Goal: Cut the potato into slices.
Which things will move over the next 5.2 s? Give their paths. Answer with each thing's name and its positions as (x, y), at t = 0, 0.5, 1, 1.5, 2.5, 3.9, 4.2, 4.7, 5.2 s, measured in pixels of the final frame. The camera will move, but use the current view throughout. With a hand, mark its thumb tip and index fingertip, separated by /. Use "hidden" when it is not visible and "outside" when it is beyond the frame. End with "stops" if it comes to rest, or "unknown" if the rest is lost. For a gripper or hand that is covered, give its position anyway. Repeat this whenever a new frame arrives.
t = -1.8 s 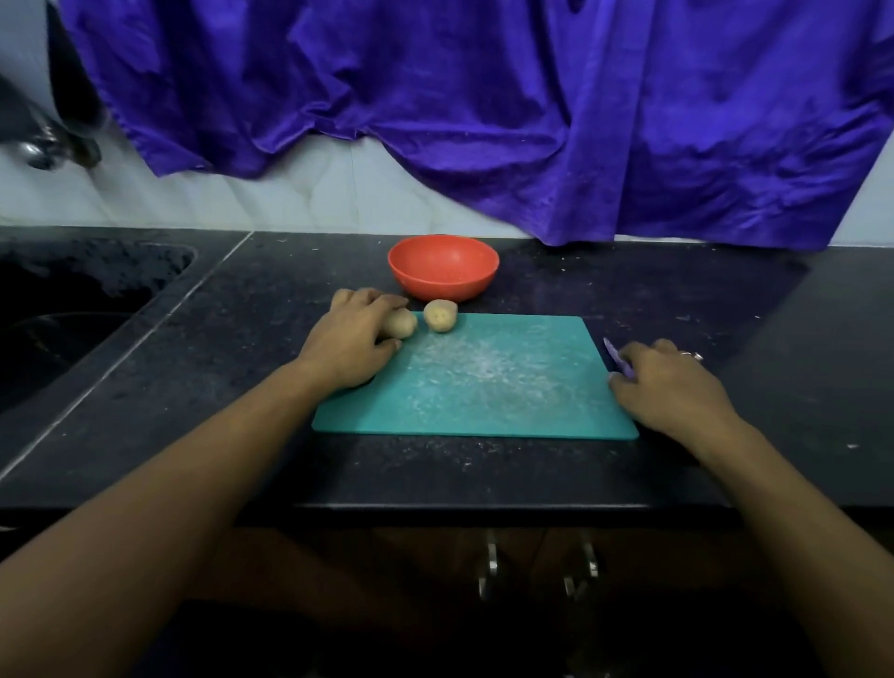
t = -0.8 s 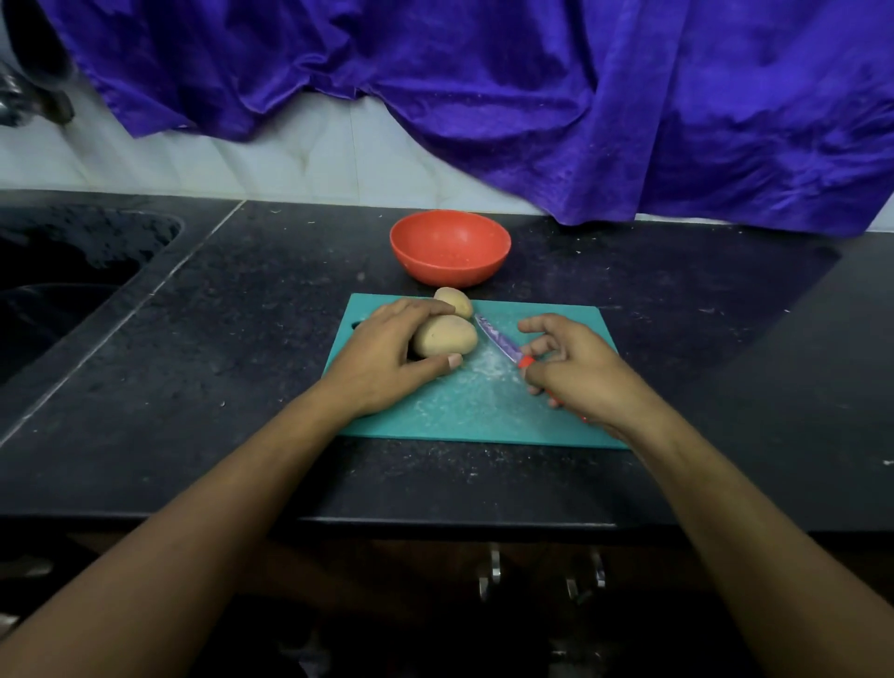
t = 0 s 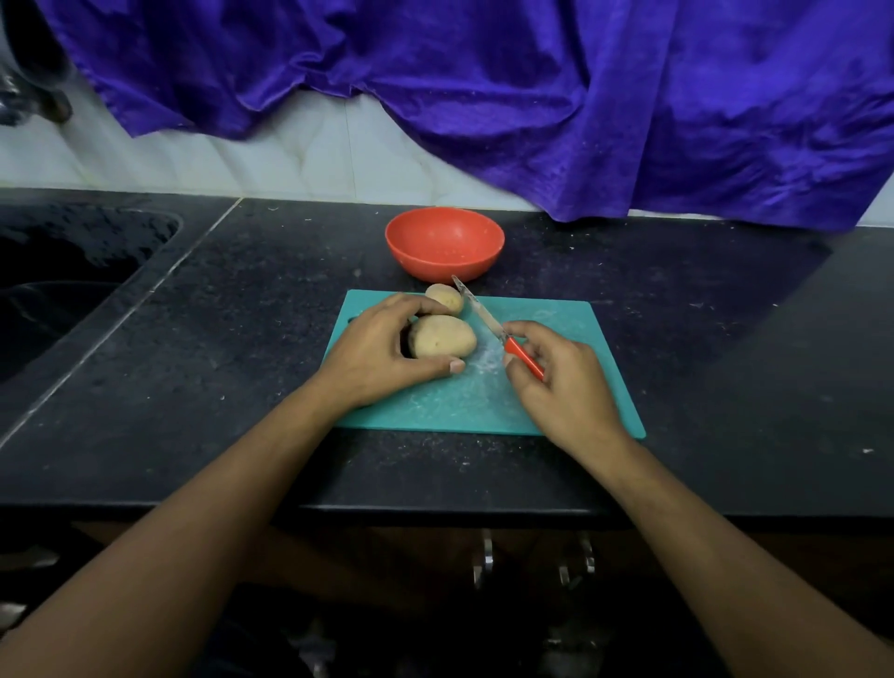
large potato: (443, 337) (472, 345) (484, 338) (484, 338) (479, 312) (483, 317) (479, 315) (486, 331) (483, 331)
small potato: (444, 299) (444, 299) (443, 301) (417, 305) (377, 302) stops
red-handled knife: (506, 340) (535, 342) (549, 343) (546, 344) (566, 330) (524, 307) (520, 306) (531, 340) (525, 342)
left hand: (464, 363)/(449, 312) (489, 371)/(476, 317) (441, 297)/(444, 276) (431, 317)/(418, 288) (492, 324)/(491, 299) (492, 338)/(491, 291) (493, 337)/(480, 296) (495, 358)/(493, 306) (493, 354)/(487, 319)
right hand: (508, 355)/(499, 326) (537, 351)/(525, 330) (551, 348)/(542, 336) (548, 348)/(539, 334) (565, 342)/(560, 336) (507, 282)/(488, 320) (513, 295)/(495, 321) (536, 328)/(529, 349) (491, 339)/(519, 356)

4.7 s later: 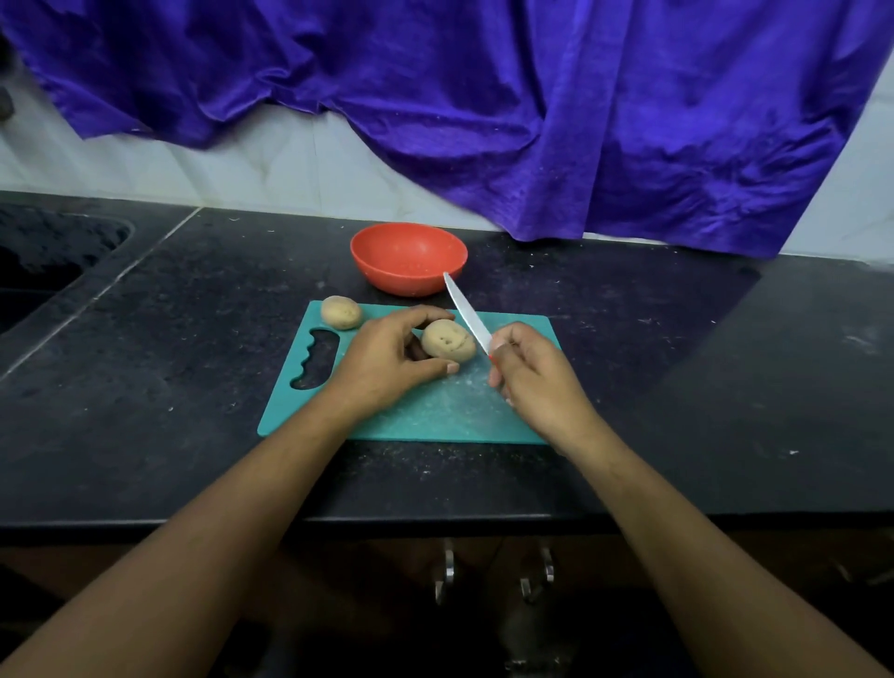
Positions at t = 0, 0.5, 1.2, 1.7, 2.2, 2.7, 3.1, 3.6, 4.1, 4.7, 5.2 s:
red-handled knife: (492, 350) (486, 351) (483, 350) (487, 352) (486, 354) (482, 348) (475, 344) (471, 345) (473, 345) (472, 339) (473, 336)
left hand: (457, 368)/(455, 317) (455, 363)/(450, 329) (455, 364)/(448, 330) (459, 366)/(449, 331) (456, 364)/(448, 331) (457, 359)/(443, 327) (443, 349)/(429, 319) (441, 351)/(425, 317) (446, 354)/(427, 317) (440, 349)/(427, 311) (445, 347)/(425, 308)
right hand: (497, 338)/(490, 358) (453, 348)/(480, 365) (450, 346)/(480, 366) (452, 347)/(482, 363) (452, 346)/(484, 367) (449, 338)/(472, 370) (445, 329)/(464, 361) (444, 329)/(456, 360) (450, 331)/(452, 359) (447, 321)/(452, 356) (450, 317)/(449, 352)

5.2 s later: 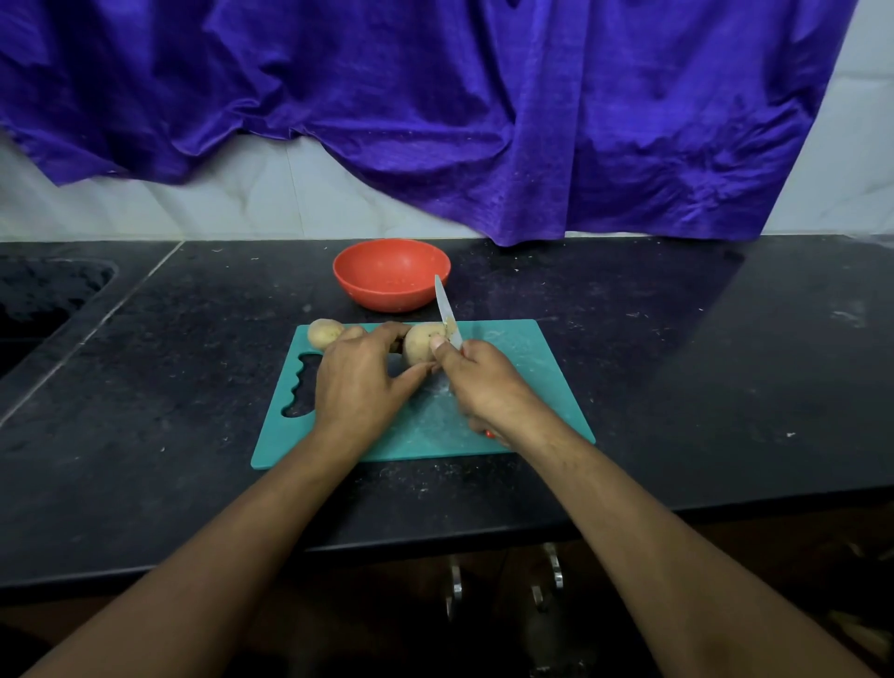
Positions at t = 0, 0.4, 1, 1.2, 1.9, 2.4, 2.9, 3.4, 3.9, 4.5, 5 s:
large potato: (426, 343) (426, 345) (429, 346) (428, 346) (429, 348) (431, 350) (426, 356) (410, 365) stops
red-handled knife: (460, 348) (459, 349) (454, 349) (454, 349) (461, 349) (471, 341) (484, 348) (447, 342) (422, 345) (400, 360) (408, 350)
rounded potato peel scrap: hidden hidden hidden hidden (454, 331) (465, 329) (488, 339) (448, 338) hidden hidden (370, 451)
left hand: (433, 361)/(410, 324) (428, 363)/(409, 327) (429, 364)/(411, 328) (430, 365)/(412, 328) (432, 369)/(413, 333) (432, 370)/(414, 334) (416, 378)/(417, 330) (418, 347)/(419, 341) (412, 344)/(421, 357) (358, 367)/(362, 374) (267, 380)/(261, 389)
right hand: (435, 331)/(438, 366) (434, 336)/(432, 362) (437, 342)/(431, 368) (436, 339)/(436, 367) (447, 331)/(462, 370) (457, 323)/(477, 366) (465, 338)/(487, 370) (431, 340)/(440, 375) (415, 340)/(425, 375) (362, 359)/(396, 387) (372, 351)/(407, 379)

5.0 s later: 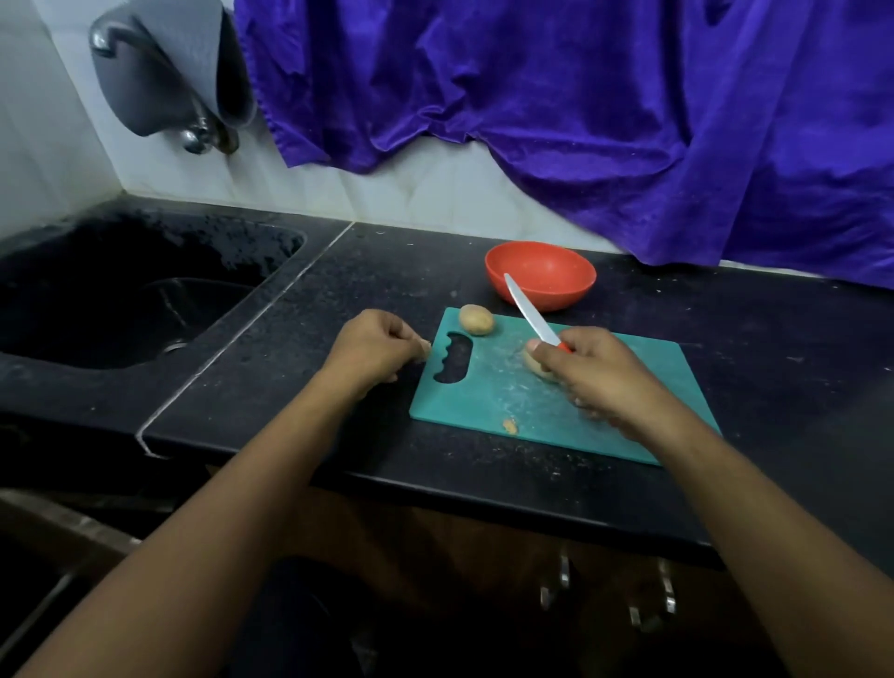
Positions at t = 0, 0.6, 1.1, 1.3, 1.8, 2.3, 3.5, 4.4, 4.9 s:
large potato: (539, 359) (539, 359) (539, 359) (539, 359) (539, 359) (560, 359) (565, 364) (571, 362) (572, 362)
red-handled knife: (560, 344) (583, 344) (601, 349) (597, 350) (610, 351) (642, 373) (645, 371) (635, 361) (611, 346)
thin curled potato peel: (425, 345) (415, 347) (407, 349) stops
rounded potato peel scrap: (510, 426) (510, 426) (505, 422) (482, 394) (443, 376) (409, 360) stops
left hand: (427, 346)/(422, 353) (497, 413)/(496, 398) (510, 435)/(508, 417) (483, 404)/(479, 391) (452, 347)/(453, 326) (579, 383)/(580, 330) (567, 388)/(585, 342) (589, 384)/(574, 340) (593, 381)/(571, 339)
right hand: (528, 338)/(552, 370) (555, 335)/(571, 365) (571, 341)/(590, 371) (568, 342)/(587, 371) (581, 343)/(592, 363) (632, 373)/(631, 384) (632, 372)/(628, 382) (655, 369)/(624, 353) (628, 341)/(607, 358)

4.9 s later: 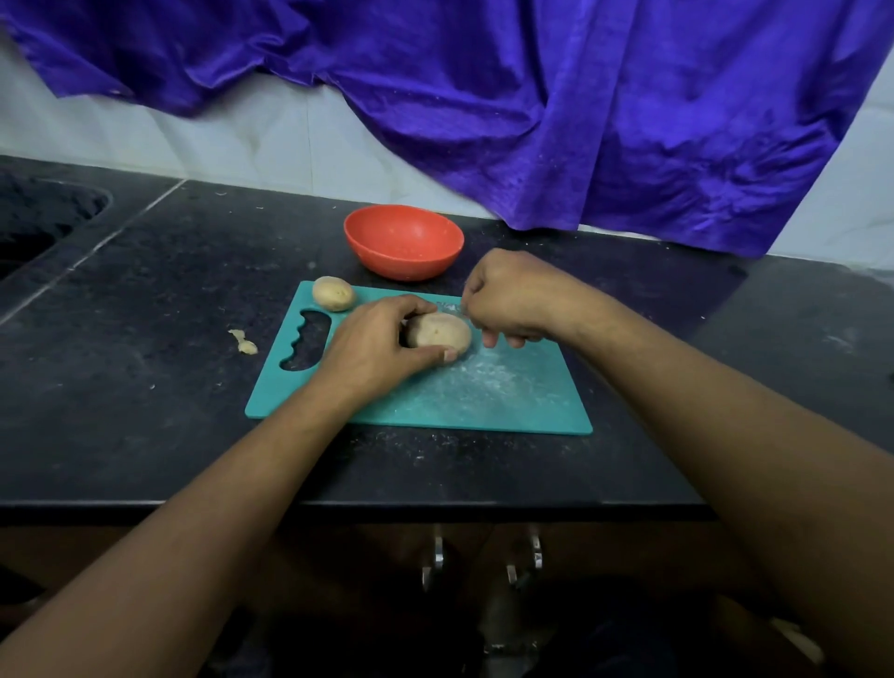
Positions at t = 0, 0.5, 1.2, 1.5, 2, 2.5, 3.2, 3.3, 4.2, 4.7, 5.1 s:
red-handled knife: (472, 315) (473, 335) (476, 339) (477, 357) (499, 360) (508, 311) (484, 329) (485, 328) (478, 326) (473, 364) (474, 358)
right hand: (487, 308)/(469, 328) (473, 347)/(462, 334) (487, 356)/(488, 363) (489, 370)/(488, 382) (498, 355)/(505, 384) (507, 313)/(507, 341) (490, 339)/(503, 357) (489, 337)/(504, 355) (478, 343)/(491, 354) (479, 381)/(477, 385) (480, 372)/(479, 382)

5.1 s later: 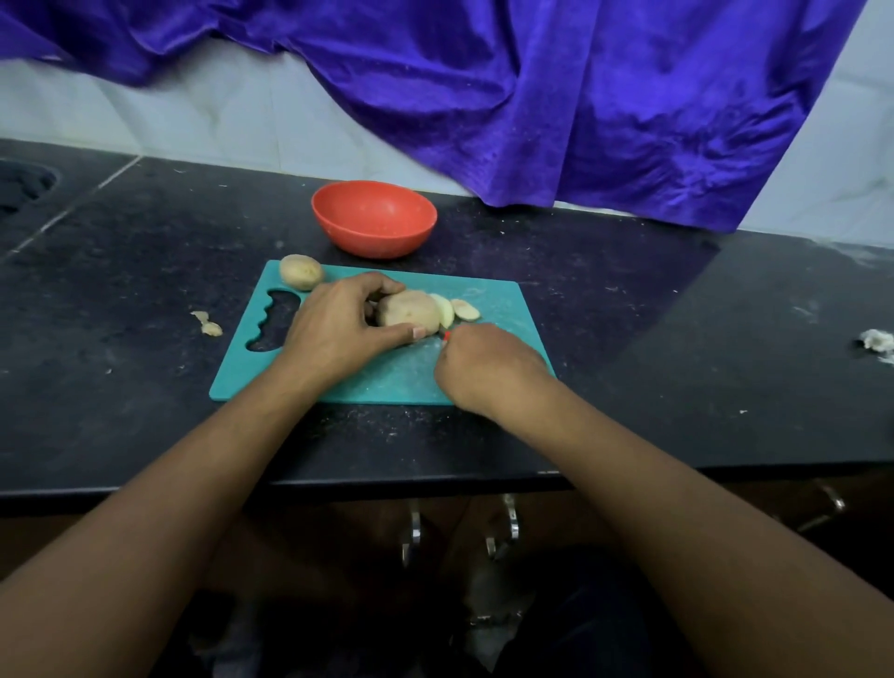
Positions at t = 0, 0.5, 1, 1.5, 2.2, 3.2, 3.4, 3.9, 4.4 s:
red-handled knife: (447, 334) (471, 320) (452, 334) (444, 330) (466, 346) (451, 300) (450, 301) (453, 320) (456, 336)
right hand: (452, 348)/(453, 359) (481, 331)/(476, 342) (448, 335)/(458, 359) (451, 338)/(454, 345) (478, 354)/(483, 364) (453, 305)/(464, 317) (451, 311)/(460, 320) (438, 334)/(444, 332) (451, 329)/(467, 361)

